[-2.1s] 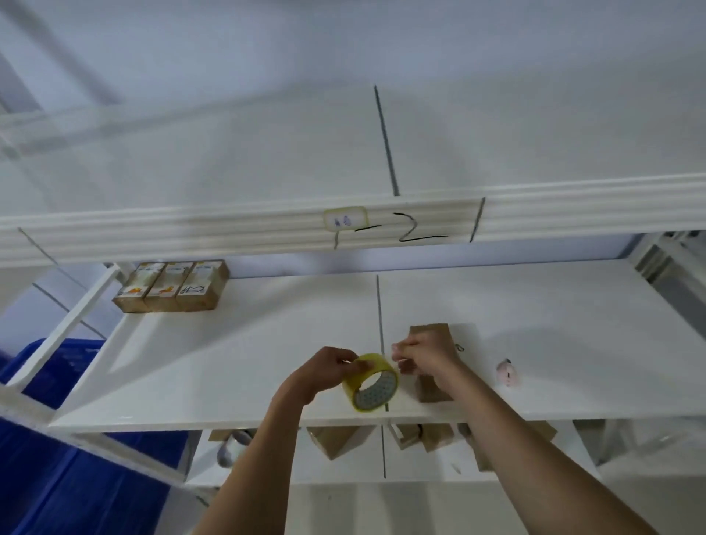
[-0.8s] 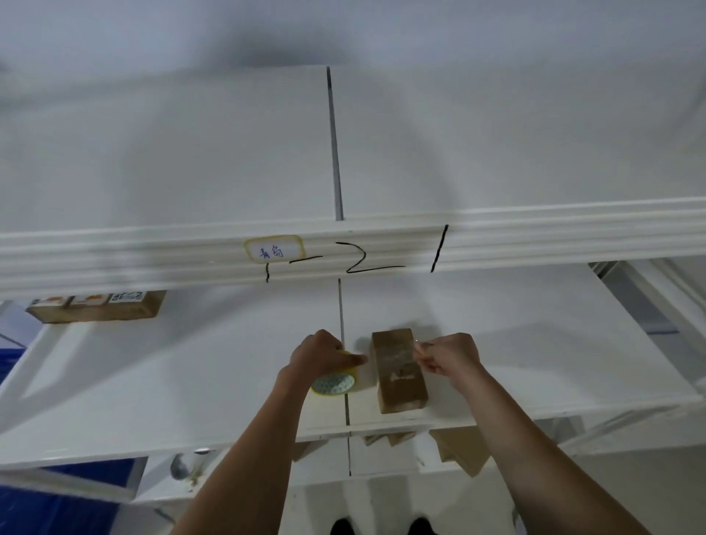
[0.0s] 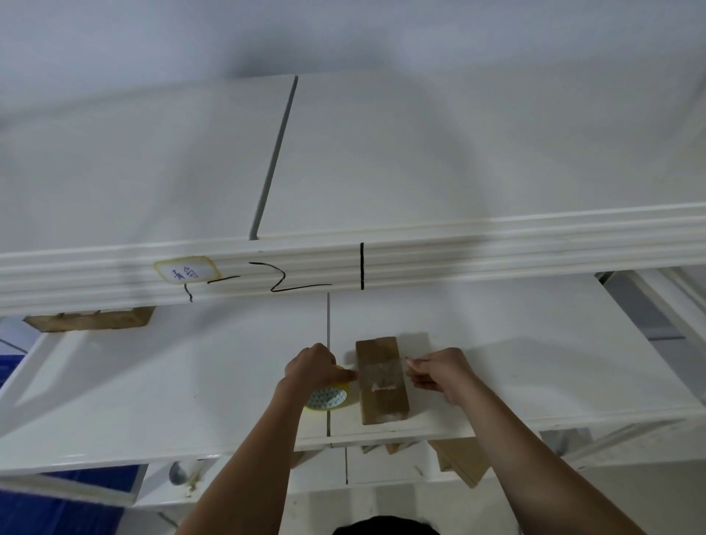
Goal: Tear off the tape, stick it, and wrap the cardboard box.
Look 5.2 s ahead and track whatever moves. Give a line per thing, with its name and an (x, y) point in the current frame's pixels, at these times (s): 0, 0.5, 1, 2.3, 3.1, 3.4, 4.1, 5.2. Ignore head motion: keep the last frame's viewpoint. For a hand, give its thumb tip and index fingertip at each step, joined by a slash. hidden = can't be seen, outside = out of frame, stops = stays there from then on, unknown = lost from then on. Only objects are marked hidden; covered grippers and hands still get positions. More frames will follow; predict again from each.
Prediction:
yellow tape roll: (328, 389) (330, 389) (331, 387) (335, 389) (325, 388) (324, 389) (320, 383) (337, 370)
small cardboard box: (382, 381) (382, 381) (382, 381) (382, 381) (379, 381) (379, 381) (384, 369) (380, 358)
left hand: (358, 369)/(331, 373) (358, 369)/(333, 373) (358, 370)/(333, 370) (356, 373)/(334, 372) (338, 367)/(328, 375) (344, 371)/(333, 374) (348, 365)/(326, 368) (360, 347)/(342, 353)
right hand: (403, 365)/(410, 369) (406, 365)/(411, 370) (406, 367)/(410, 375) (369, 368)/(384, 366) (348, 373)/(404, 346) (352, 376)/(400, 347) (359, 354)/(390, 348) (356, 342)/(363, 345)

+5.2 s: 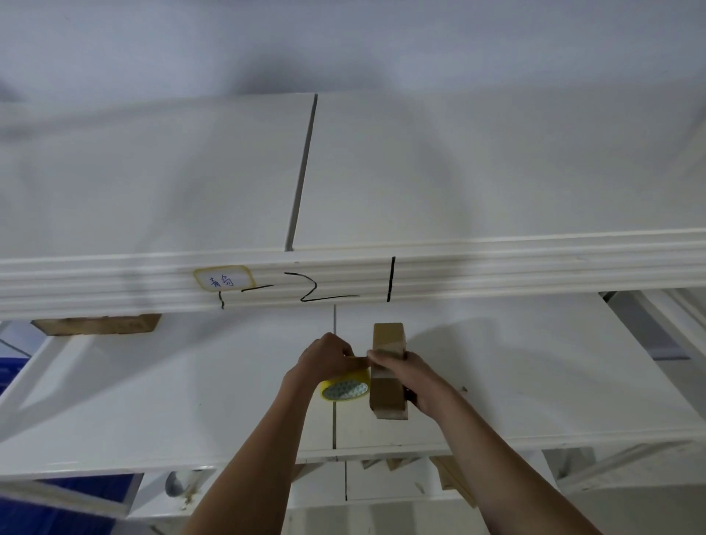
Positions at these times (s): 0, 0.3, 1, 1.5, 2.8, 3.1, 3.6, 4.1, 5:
yellow tape roll: (344, 382) (345, 391) (334, 385) (345, 380) (345, 382) (316, 378) (327, 379) (331, 378) (341, 377)
small cardboard box: (388, 371) (392, 380) (408, 372) (395, 363) (397, 373) (397, 366) (392, 356) (395, 354) (388, 357)
left hand: (368, 359)/(349, 365) (370, 368)/(345, 379) (363, 370)/(334, 374) (372, 363)/(347, 368) (358, 365)/(335, 375) (349, 364)/(324, 366) (352, 362)/(325, 370) (354, 357)/(326, 366) (371, 357)/(350, 366)
right hand: (365, 353)/(371, 357) (375, 368)/(380, 369) (395, 362)/(393, 358) (390, 352)/(383, 354) (387, 376)/(392, 365) (387, 369)/(390, 356) (388, 352)/(385, 342) (395, 340)/(386, 336) (383, 333)/(384, 354)

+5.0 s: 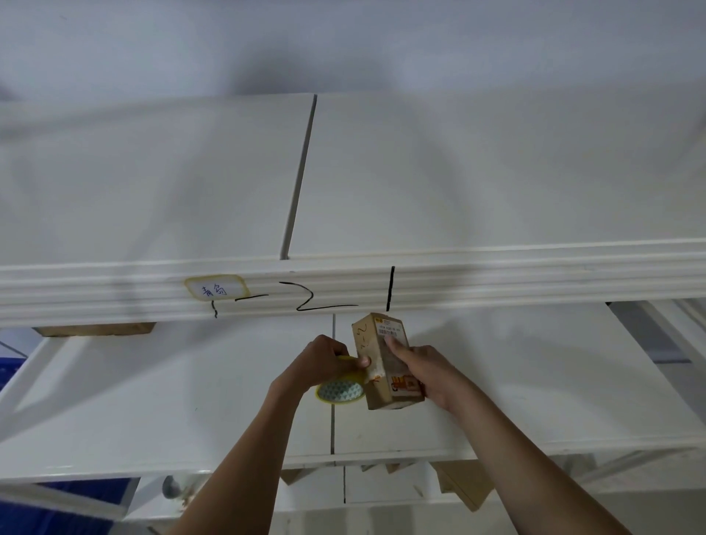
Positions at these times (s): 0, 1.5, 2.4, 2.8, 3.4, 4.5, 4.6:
yellow tape roll: (340, 382) (339, 375) (345, 369) (340, 368) (341, 371) (348, 372) (329, 371)
left hand: (370, 362)/(349, 371) (360, 357)/(339, 368) (361, 352)/(349, 361) (356, 352)/(344, 358) (364, 352)/(346, 366) (364, 356)/(350, 362) (359, 357)/(337, 360)
right hand: (382, 338)/(383, 358) (379, 349)/(370, 354) (379, 361)/(385, 351) (390, 360)/(394, 355) (398, 348)/(387, 346) (382, 360)/(398, 355) (382, 356)/(397, 352)

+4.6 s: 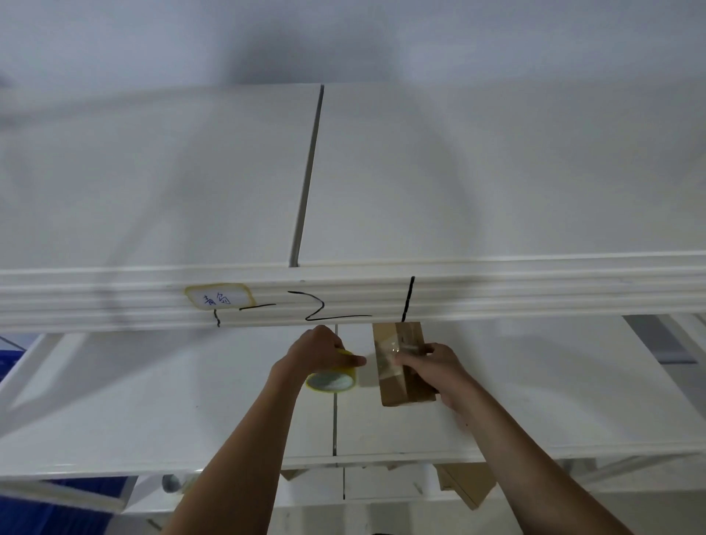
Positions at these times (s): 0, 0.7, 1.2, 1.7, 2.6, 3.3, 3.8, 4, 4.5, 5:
yellow tape roll: (332, 372) (349, 374) (353, 377) (359, 383) (354, 376) (343, 377) (341, 378) (342, 378) (352, 376) (337, 369)
small cardboard box: (404, 363) (394, 363) (395, 365) (405, 373) (421, 364) (396, 360) (390, 360) (392, 362) (402, 363) (398, 359)
left hand: (363, 358)/(340, 361) (374, 355)/(347, 370) (375, 359)/(364, 365) (372, 365)/(346, 375) (364, 356)/(342, 371) (368, 357)/(338, 368) (369, 359)/(346, 371) (371, 360)/(351, 367) (367, 356)/(359, 365) (365, 353)/(337, 360)
right hand: (388, 357)/(402, 353) (394, 347)/(383, 350) (380, 367)/(387, 359) (395, 373)/(399, 367) (413, 357)/(412, 354) (405, 346)/(392, 350) (404, 345)/(394, 347) (373, 349)/(384, 354) (390, 363)/(403, 357) (394, 350)/(400, 341)

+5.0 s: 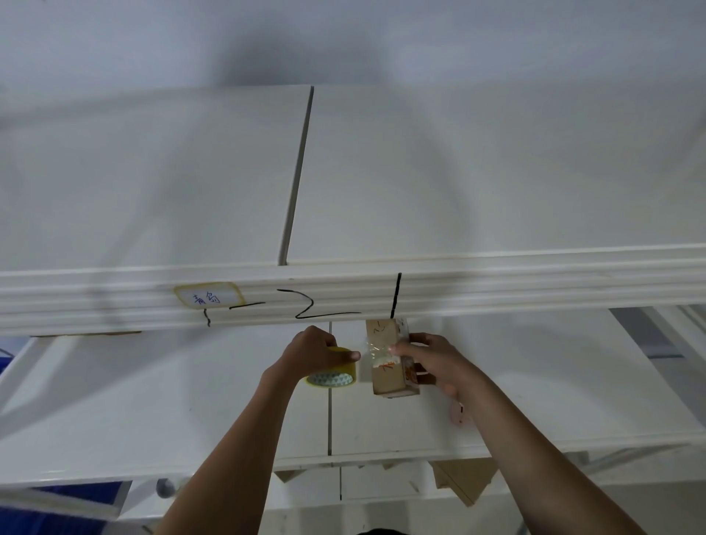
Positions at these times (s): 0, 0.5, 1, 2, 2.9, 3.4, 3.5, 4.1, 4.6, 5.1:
yellow tape roll: (331, 368) (337, 374) (352, 369) (332, 377) (332, 390) (332, 390) (333, 389) (338, 390) (325, 389) (325, 389)
small cardboard box: (392, 357) (384, 365) (398, 360) (396, 361) (394, 386) (385, 385) stops
small pink box cutter: (458, 411) (458, 411) (458, 411) (458, 411) (458, 411) (428, 383) (422, 378) (388, 346) (384, 372) (373, 370)
left hand: (359, 352)/(331, 360) (369, 362)/(346, 361) (362, 357)/(340, 370) (365, 360)/(338, 364) (354, 376)/(336, 372) (355, 375)/(338, 371) (356, 375)/(339, 371) (352, 372)/(341, 373) (346, 375)/(329, 382) (343, 363)/(329, 384)
right hand: (388, 349)/(394, 340) (383, 350)/(378, 356) (390, 363)/(394, 359) (381, 357)/(392, 354) (387, 379)/(410, 383) (464, 402)/(468, 404) (460, 401)/(467, 404) (380, 349)/(388, 343) (390, 366)/(390, 365) (374, 365)/(377, 362)

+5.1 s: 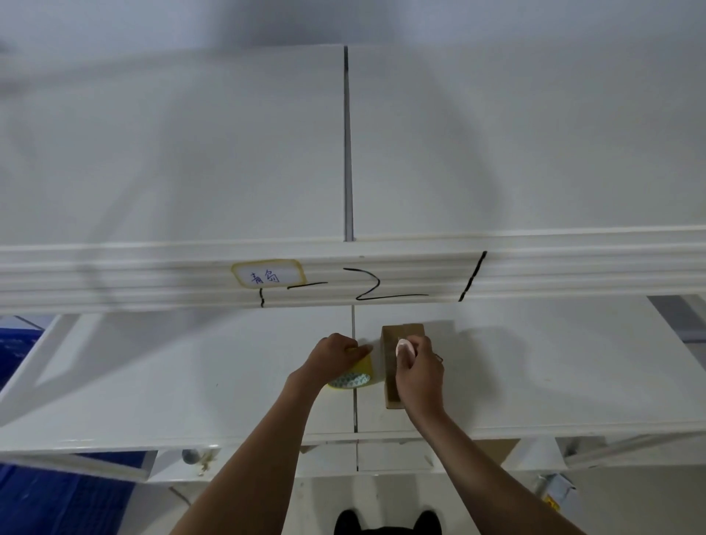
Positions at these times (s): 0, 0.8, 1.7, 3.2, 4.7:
small pink box cutter: (405, 352) (383, 363) (389, 359) (383, 355) (400, 359)
left hand: (369, 343)/(354, 363) (362, 341)/(356, 359) (362, 341)/(352, 363) (363, 342)/(354, 364) (369, 346)/(374, 351)
right hand: (402, 346)/(404, 343) (376, 363)/(375, 366) (389, 359)/(388, 346) (380, 352)/(385, 351) (396, 354)/(399, 360)

